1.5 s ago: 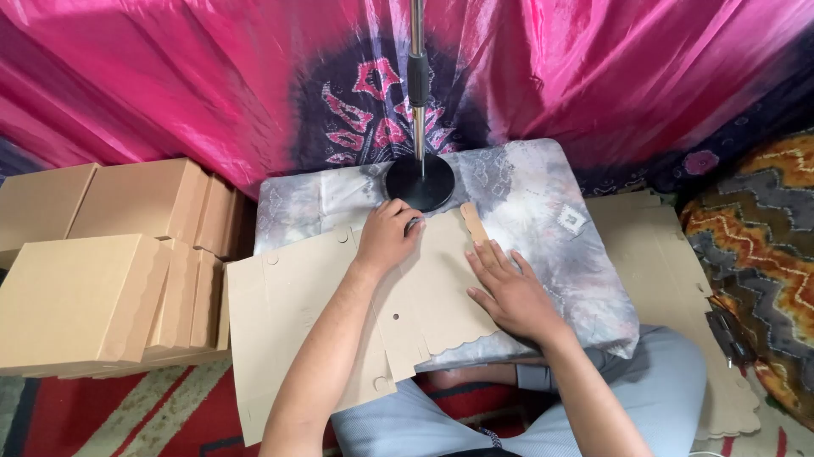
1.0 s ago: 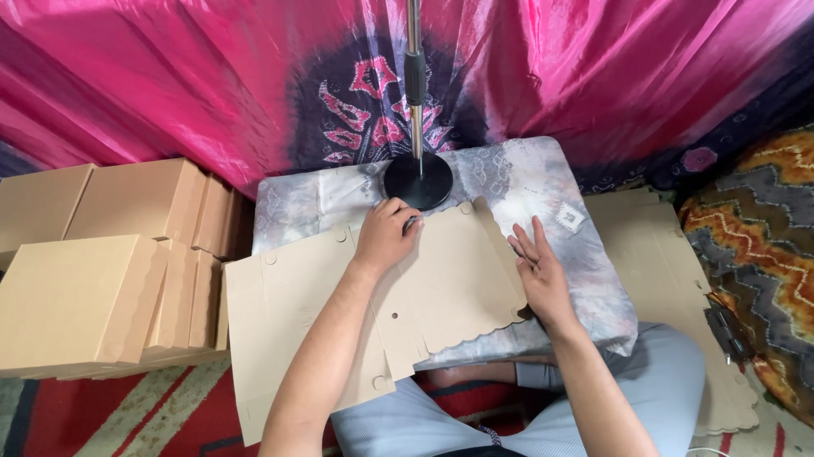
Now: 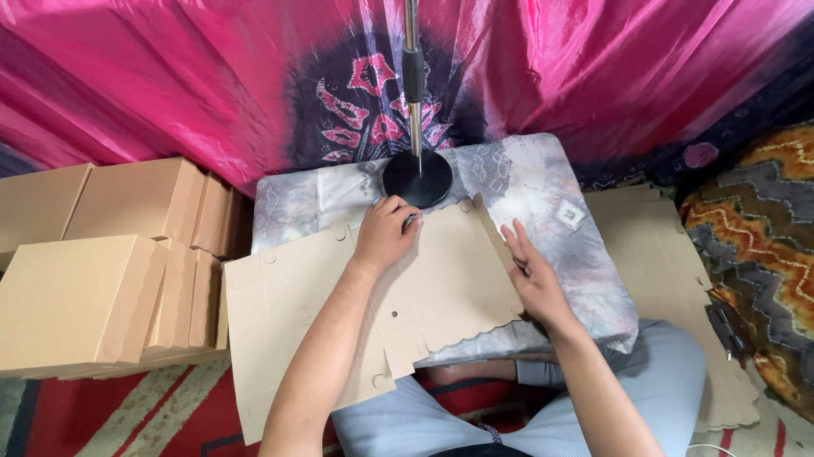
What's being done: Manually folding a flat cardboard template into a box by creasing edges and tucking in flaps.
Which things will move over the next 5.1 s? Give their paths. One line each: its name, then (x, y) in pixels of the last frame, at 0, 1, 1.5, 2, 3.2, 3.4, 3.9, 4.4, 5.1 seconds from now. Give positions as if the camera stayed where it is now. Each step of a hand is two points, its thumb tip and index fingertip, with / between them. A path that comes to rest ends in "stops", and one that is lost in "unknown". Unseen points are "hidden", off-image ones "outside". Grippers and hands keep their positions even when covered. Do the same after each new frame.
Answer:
right hand: (510, 266)/(517, 220) (489, 284)/(473, 245) (489, 287)/(490, 235) (495, 284)/(484, 236) (498, 280)/(496, 235) (517, 274)/(524, 232) (453, 311)/(457, 262) (522, 279)/(531, 234) (444, 331)/(444, 277)

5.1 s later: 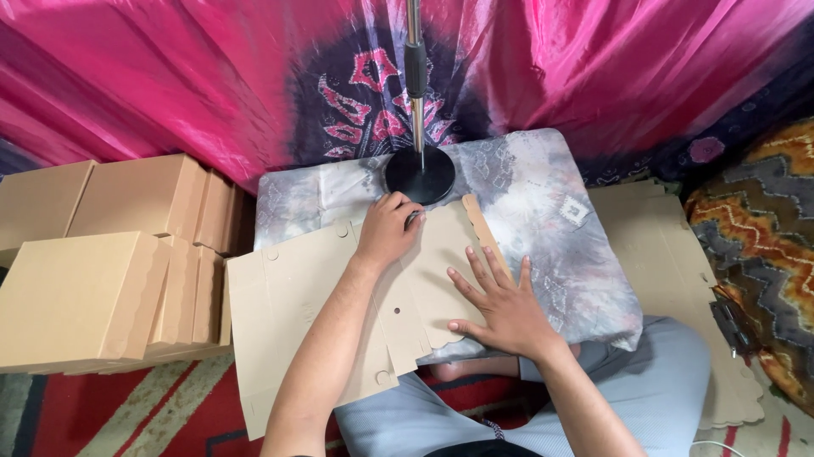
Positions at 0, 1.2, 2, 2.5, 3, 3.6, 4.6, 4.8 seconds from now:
right hand: (446, 327)/(447, 273) (454, 318)/(456, 266) (458, 276)/(460, 226) (436, 240)/(437, 201) (438, 210)/(435, 184) (433, 195)/(435, 177) (484, 326)/(479, 285) (504, 364)/(503, 317)

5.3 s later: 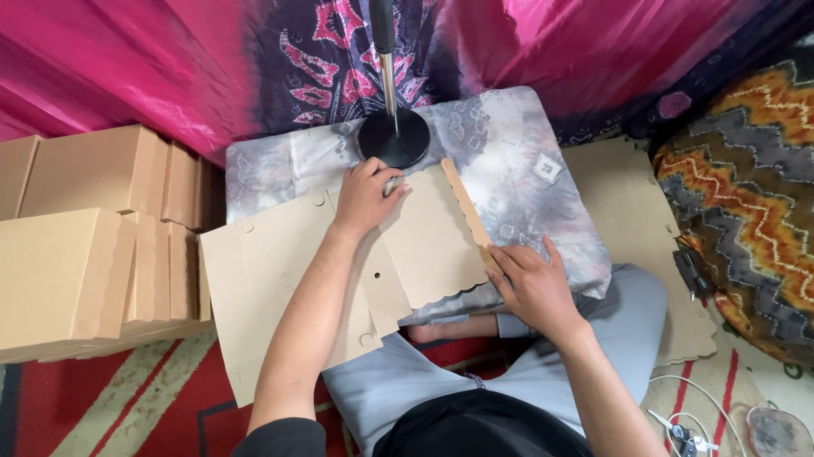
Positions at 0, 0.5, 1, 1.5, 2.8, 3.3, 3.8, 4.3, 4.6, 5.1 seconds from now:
right hand: (490, 273)/(489, 249) (480, 252)/(488, 251) (455, 222)/(467, 222) (454, 191)/(445, 175) (472, 224)/(479, 230) (495, 277)/(497, 274) (451, 257)/(461, 237) (409, 227)/(389, 184) (431, 168)/(424, 161) (434, 171)/(435, 167)

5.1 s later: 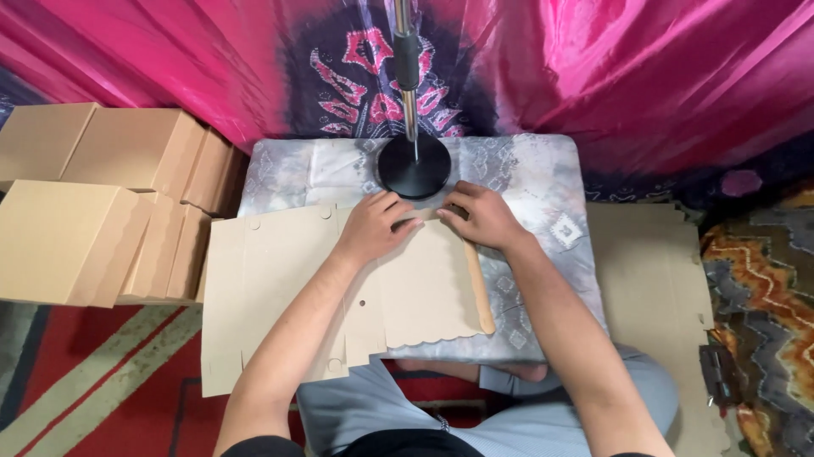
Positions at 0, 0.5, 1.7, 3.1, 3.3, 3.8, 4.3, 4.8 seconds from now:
left hand: (420, 220)/(412, 211) (438, 267)/(436, 231) (460, 265)/(446, 225) (450, 263)/(416, 233) (449, 268)/(421, 233) (420, 269)/(394, 234) (408, 261)/(387, 234) (464, 254)/(450, 221)
right hand: (440, 212)/(444, 207) (475, 220)/(451, 207) (466, 203)/(452, 199) (467, 203)/(453, 194) (467, 212)/(456, 194) (466, 221)/(455, 196) stops

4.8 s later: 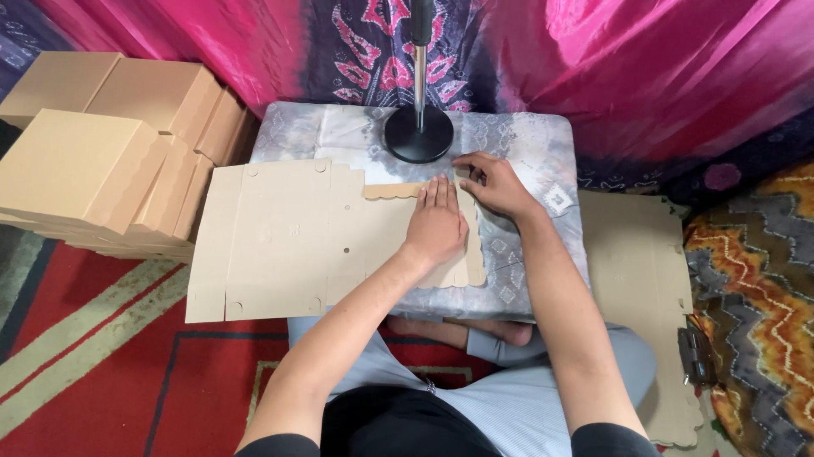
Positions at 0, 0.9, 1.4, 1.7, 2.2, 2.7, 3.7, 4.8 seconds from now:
left hand: (461, 216)/(450, 185) (390, 214)/(364, 190) (467, 213)/(441, 184) (481, 210)/(455, 178) (481, 212)/(457, 179) (479, 211)/(460, 185) (439, 217)/(420, 187) (385, 224)/(371, 193)

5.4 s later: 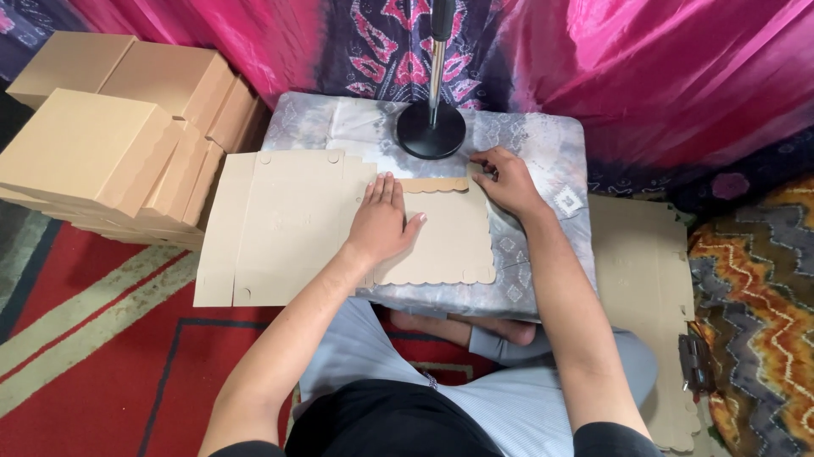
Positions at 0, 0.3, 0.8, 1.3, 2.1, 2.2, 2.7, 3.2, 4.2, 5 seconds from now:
left hand: (422, 217)/(396, 186) (455, 213)/(431, 182) (490, 217)/(467, 179) (488, 215)/(466, 179) (418, 204)/(398, 178) (413, 204)/(393, 179) (404, 230)/(389, 201) (442, 249)/(420, 213) (484, 229)/(463, 183) (473, 224)/(448, 181)

